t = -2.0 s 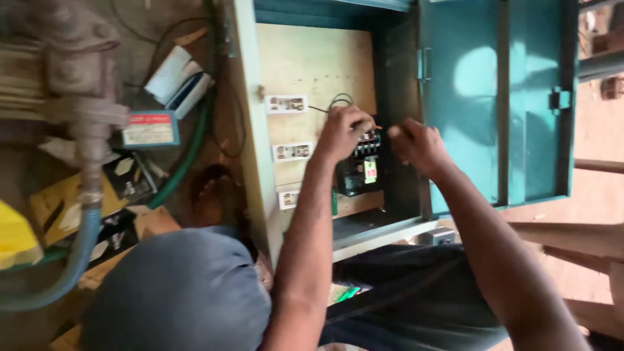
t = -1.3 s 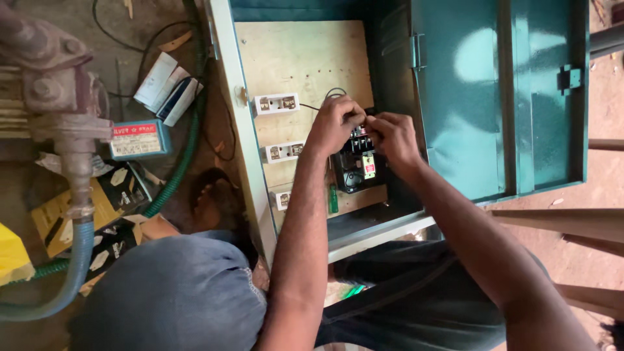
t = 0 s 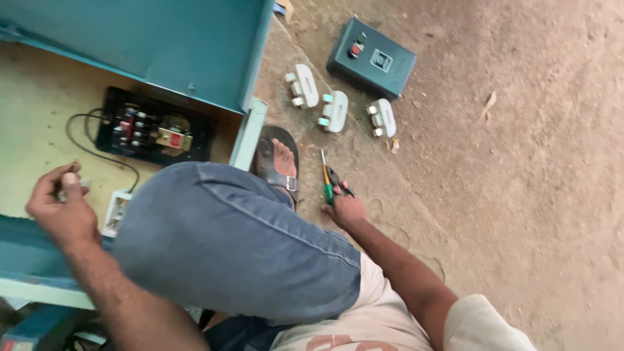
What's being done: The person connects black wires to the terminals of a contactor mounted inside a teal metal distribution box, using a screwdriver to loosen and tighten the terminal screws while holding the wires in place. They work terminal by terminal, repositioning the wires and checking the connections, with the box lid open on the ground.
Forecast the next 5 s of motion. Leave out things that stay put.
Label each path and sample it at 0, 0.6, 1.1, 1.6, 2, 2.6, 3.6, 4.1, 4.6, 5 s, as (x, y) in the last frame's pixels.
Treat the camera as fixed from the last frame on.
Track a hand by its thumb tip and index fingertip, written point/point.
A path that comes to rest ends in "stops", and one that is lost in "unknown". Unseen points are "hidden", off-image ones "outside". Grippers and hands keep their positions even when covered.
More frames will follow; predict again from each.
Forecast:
green-handled screwdriver with orange shaft: (328, 183) (195, 169) outside outside outside outside outside outside outside outside
black wire: (74, 167) (9, 133) outside outside outside outside outside outside outside outside
left hand: (73, 180)/(72, 168) (7, 127)/(0, 128) (4, 99)/outside (14, 98)/(11, 94) (26, 104)/(18, 92) (15, 110)/(5, 92) outside outside outside (12, 126)/(12, 118)
right hand: (317, 209)/(335, 208) outside outside outside outside outside outside outside outside outside

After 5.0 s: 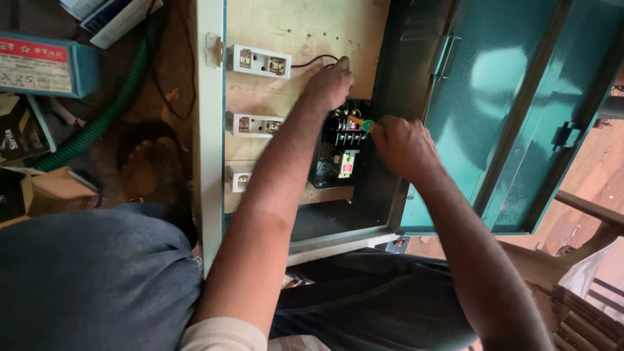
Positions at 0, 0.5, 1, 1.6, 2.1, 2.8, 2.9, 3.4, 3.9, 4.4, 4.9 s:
green-handled screwdriver with orange shaft: (366, 125) (363, 122) (366, 120) (366, 123) (357, 114) (356, 108) (362, 106) (393, 82) (419, 12) outside (390, 85)
black wire: (324, 56) (325, 54) (324, 51) (322, 53) (320, 51) (321, 44) (321, 43) (322, 38) (320, 37) (312, 40) (314, 34)
left hand: (342, 88)/(348, 86) (340, 88)/(347, 87) (339, 87)/(346, 82) (338, 88)/(343, 84) (338, 84)/(341, 82) (343, 67)/(343, 58) (346, 60)/(344, 48) (335, 68)/(336, 65) (341, 56)/(340, 47) (354, 43)/(344, 30) (341, 57)/(352, 47)
right hand: (371, 125)/(381, 132) (368, 134)/(377, 128) (371, 122)/(381, 127) (371, 128)/(377, 120) (368, 127)/(370, 115) (360, 120)/(361, 104) (365, 113)/(371, 101) (394, 88)/(406, 78) (424, 38)/(436, 7) (386, 30)/outside (398, 88)/(407, 89)

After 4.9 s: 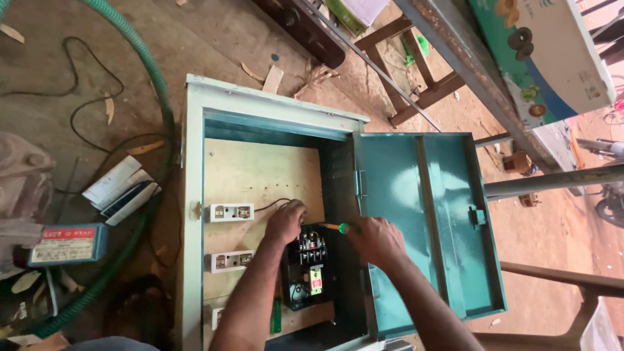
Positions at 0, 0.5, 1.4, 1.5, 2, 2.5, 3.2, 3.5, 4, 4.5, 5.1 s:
green-handled screwdriver with orange shaft: (340, 227) (354, 241) (319, 240) (315, 240) (301, 245) (299, 245) (297, 244) (300, 242) (291, 242) (281, 242) (274, 237)
black wire: (283, 199) (267, 200) stops
left hand: (304, 214)/(310, 206) (297, 236)/(291, 231) (284, 237)/(280, 229) (284, 238)/(281, 229) (294, 253)/(280, 232) (293, 253)/(279, 232) (292, 254)/(278, 234) (296, 249)/(278, 229) (281, 252)/(270, 231) (279, 245)/(264, 221) (272, 239)/(255, 221)
right hand: (346, 228)/(353, 227) (361, 245)/(363, 240) (325, 248)/(332, 238) (321, 247)/(326, 238) (306, 247)/(312, 247) (306, 240)/(312, 247) (304, 244)/(309, 240) (297, 249)/(306, 243) (281, 251)/(281, 237) (281, 240)/(293, 235) (275, 240)/(286, 230)

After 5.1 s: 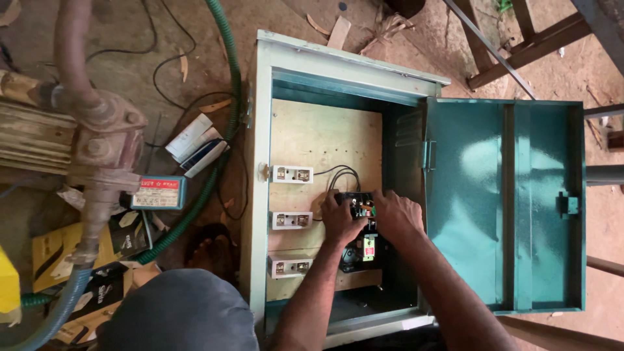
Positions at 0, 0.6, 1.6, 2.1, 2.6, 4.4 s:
green-handled screwdriver with orange shaft: (371, 209) (366, 207) (353, 201) (354, 203) (355, 206) hidden
left hand: (371, 211)/(354, 192) (367, 209)/(349, 190) (353, 205)/(335, 188) (353, 205)/(336, 190) (353, 205)/(335, 189) outside
right hand: (373, 212)/(382, 203) (368, 210)/(379, 204) (356, 207)/(366, 202) (354, 204)/(369, 205) (355, 212)/(363, 198) (366, 176)/(369, 142)

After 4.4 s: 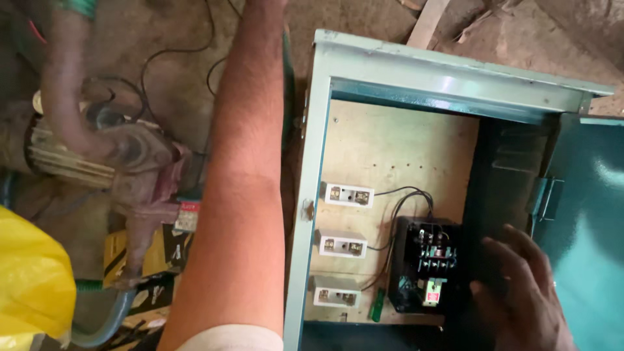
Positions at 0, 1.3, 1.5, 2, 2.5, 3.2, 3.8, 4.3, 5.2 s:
green-handled screwdriver with orange shaft: hidden outside outside outside outside outside outside outside (468, 269)
black wire: (409, 187) (409, 187) (409, 187) (409, 237) (353, 213) (384, 227) (414, 242) (421, 247) (385, 229)
left hand: outside outside outside (435, 289)/(440, 287) (421, 256)/(426, 259) (410, 247)/(416, 243) (412, 246)/(428, 249) (414, 245)/(430, 247) (442, 235)/(447, 231)
right hand: (477, 289)/(490, 243) outside outside outside outside outside outside outside (443, 270)/(454, 271)

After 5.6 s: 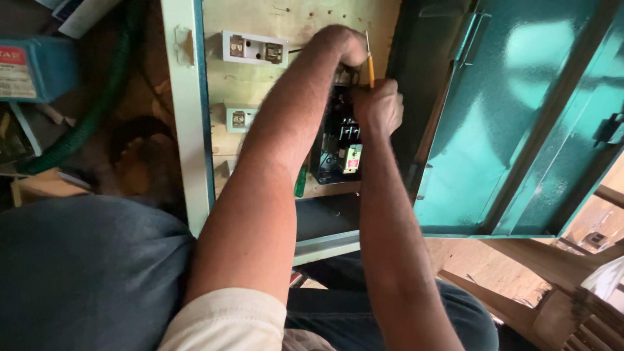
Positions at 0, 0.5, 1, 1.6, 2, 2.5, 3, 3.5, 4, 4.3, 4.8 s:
green-handled screwdriver with orange shaft: (371, 83) (391, 89) (374, 73) (373, 75) (374, 86) (377, 95) (368, 95) (362, 86) (350, 89) stops
black wire: (297, 51) (309, 44) (313, 44) (309, 48) (329, 57) stops
left hand: (358, 57)/(360, 56) (363, 60)/(359, 58) (372, 73)/(365, 57) (364, 74)/(363, 73) (353, 30)/(354, 25) (371, 40)/(361, 36) (360, 90)/(344, 95) (350, 102)/(338, 87) (338, 96)/(334, 90) (345, 96)/(334, 95) (349, 87)/(338, 76)
right hand: (355, 91)/(375, 90) (369, 92)/(374, 94) (350, 83)/(376, 75) (351, 89)/(375, 77) (359, 99)/(370, 92) (356, 102)/(357, 106) (349, 101)/(349, 97) (343, 93)/(348, 89) (336, 94)/(338, 89) (338, 94)/(341, 87) (339, 90)/(339, 82)

